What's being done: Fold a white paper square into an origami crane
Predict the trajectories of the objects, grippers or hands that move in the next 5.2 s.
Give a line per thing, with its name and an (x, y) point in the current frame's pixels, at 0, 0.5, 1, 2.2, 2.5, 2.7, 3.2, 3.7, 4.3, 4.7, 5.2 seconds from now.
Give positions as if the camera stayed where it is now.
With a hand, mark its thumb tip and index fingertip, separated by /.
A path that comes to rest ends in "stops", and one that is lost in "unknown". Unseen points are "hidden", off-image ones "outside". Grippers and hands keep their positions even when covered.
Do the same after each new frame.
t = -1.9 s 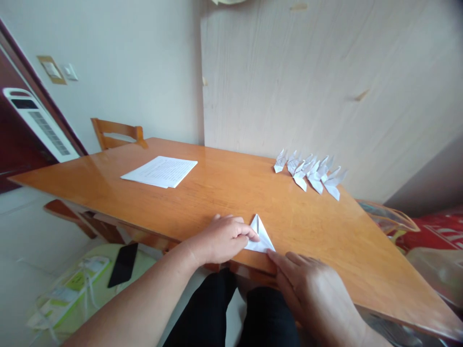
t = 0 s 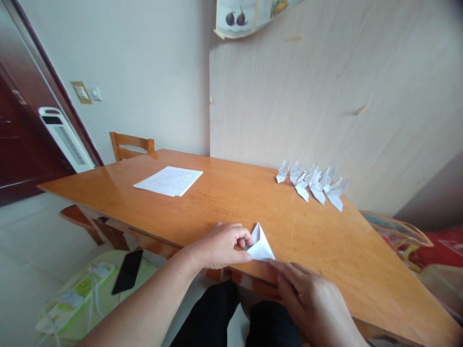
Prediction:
partly folded white origami paper: (260, 246) (264, 261) (273, 241) (269, 248) (269, 247) (269, 246) stops
left hand: (251, 259)/(251, 252) (240, 252)/(249, 256) (262, 258)/(256, 229) (257, 263)/(266, 261) (255, 262)/(259, 262) (258, 261)/(259, 261) (261, 250)/(259, 250) (260, 247)/(262, 246) (261, 247)/(267, 250) stops
right hand: (283, 280)/(268, 268) (281, 256)/(289, 227) (285, 247)/(284, 245) (281, 272)/(274, 267) (279, 272)/(274, 276) (279, 269)/(275, 277) (280, 257)/(283, 265) (281, 258)/(284, 264) (283, 257)/(285, 263) (284, 262)/(287, 265) (271, 256)/(283, 263)

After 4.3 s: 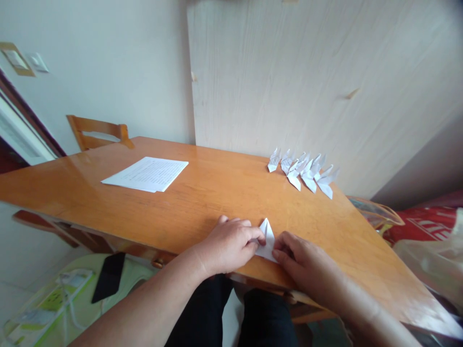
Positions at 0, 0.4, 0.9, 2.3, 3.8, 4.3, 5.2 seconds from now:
right hand: (279, 252)/(281, 259) (280, 257)/(283, 260) (266, 252)/(279, 258) (257, 251)/(275, 257) (277, 260)/(290, 257) (281, 263)/(288, 259) (291, 251)/(295, 261)

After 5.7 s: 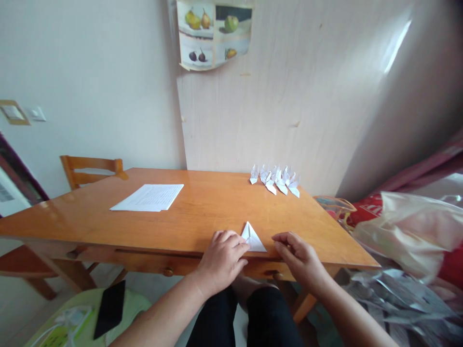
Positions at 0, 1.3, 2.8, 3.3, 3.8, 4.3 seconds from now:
partly folded white origami paper: (252, 239) outside outside outside outside (224, 318)
left hand: (247, 264)/(253, 250) (245, 342)/outside (225, 337)/outside (226, 343)/(228, 337) (225, 330)/(221, 338) (202, 304)/(207, 305)
right hand: (277, 244)/(273, 244) outside/(252, 344) (249, 328)/(248, 329) (249, 331)/(249, 331) (252, 313)/(251, 337) (238, 325)/(245, 337)

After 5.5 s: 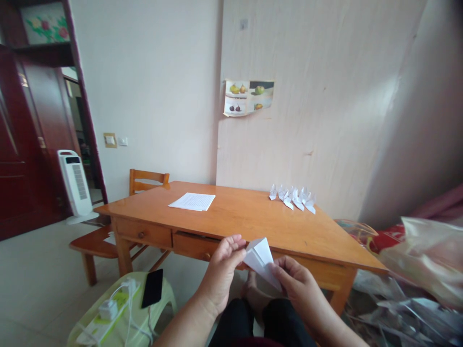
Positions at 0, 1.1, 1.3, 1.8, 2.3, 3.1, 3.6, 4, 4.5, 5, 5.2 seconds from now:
partly folded white origami paper: (261, 260) (255, 260) (257, 269) (262, 224) (261, 217) (261, 217) (260, 217) (266, 220) (271, 223) stops
left hand: (246, 250)/(242, 239) (251, 255)/(252, 246) (256, 253)/(255, 245) (262, 212)/(262, 211) (264, 206)/(261, 205) (263, 204)/(262, 206) (258, 205)/(257, 205) (262, 213)/(265, 210) (262, 214)/(267, 216) stops
right hand: (271, 263)/(274, 276) (268, 275)/(266, 264) (268, 269)/(271, 250) (282, 227)/(282, 225) (287, 227)/(286, 229) (278, 220)/(275, 219) (276, 214)/(273, 215) (273, 211)/(270, 211) (272, 216)/(269, 212) (282, 219)/(274, 219) (283, 222)/(276, 221)

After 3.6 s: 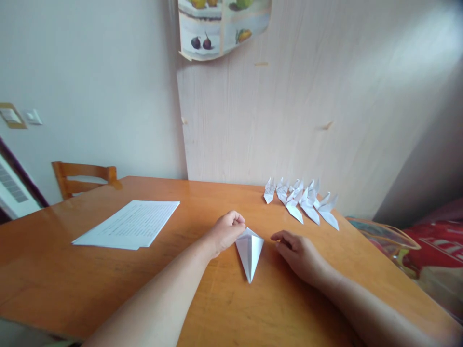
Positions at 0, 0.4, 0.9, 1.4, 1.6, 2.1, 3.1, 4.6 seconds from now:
partly folded white origami paper: (250, 252) (261, 262) (270, 271) (275, 271) (275, 271) (277, 271) (277, 268) (272, 265)
left hand: (245, 229)/(244, 226) (253, 244)/(258, 238) (253, 248)/(262, 252) (251, 253)/(267, 256) (252, 253)/(265, 258) (257, 253)/(256, 259) (265, 256)/(256, 264) (257, 252)/(262, 256)
right hand: (279, 244)/(271, 242) (274, 244)/(268, 240) (272, 255)/(266, 242) (291, 259)/(276, 257) (292, 265)/(279, 262) (297, 274)/(280, 267) (289, 265)/(289, 273) (285, 258)/(285, 258)

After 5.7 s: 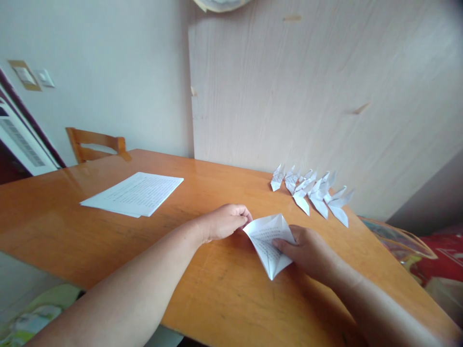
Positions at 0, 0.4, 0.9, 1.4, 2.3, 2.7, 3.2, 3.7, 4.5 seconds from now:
partly folded white origami paper: (270, 244) (271, 247) (273, 252) (275, 254) (275, 256) (275, 255) (276, 255) (271, 251) (269, 251)
left hand: (249, 221)/(252, 226) (245, 235)/(255, 236) (245, 241)/(256, 242) (255, 242)/(255, 243) (254, 241)/(257, 242) (254, 242)/(255, 243) (252, 242)/(253, 242) (253, 241)/(254, 239) (252, 240)/(264, 239)
right hand: (276, 241)/(282, 249) (277, 241)/(281, 249) (277, 241)/(279, 248) (276, 241)/(279, 248) (270, 224)/(272, 229) (284, 215)/(281, 220) (304, 257)/(306, 263) (293, 253)/(289, 257) (282, 248)/(284, 243)

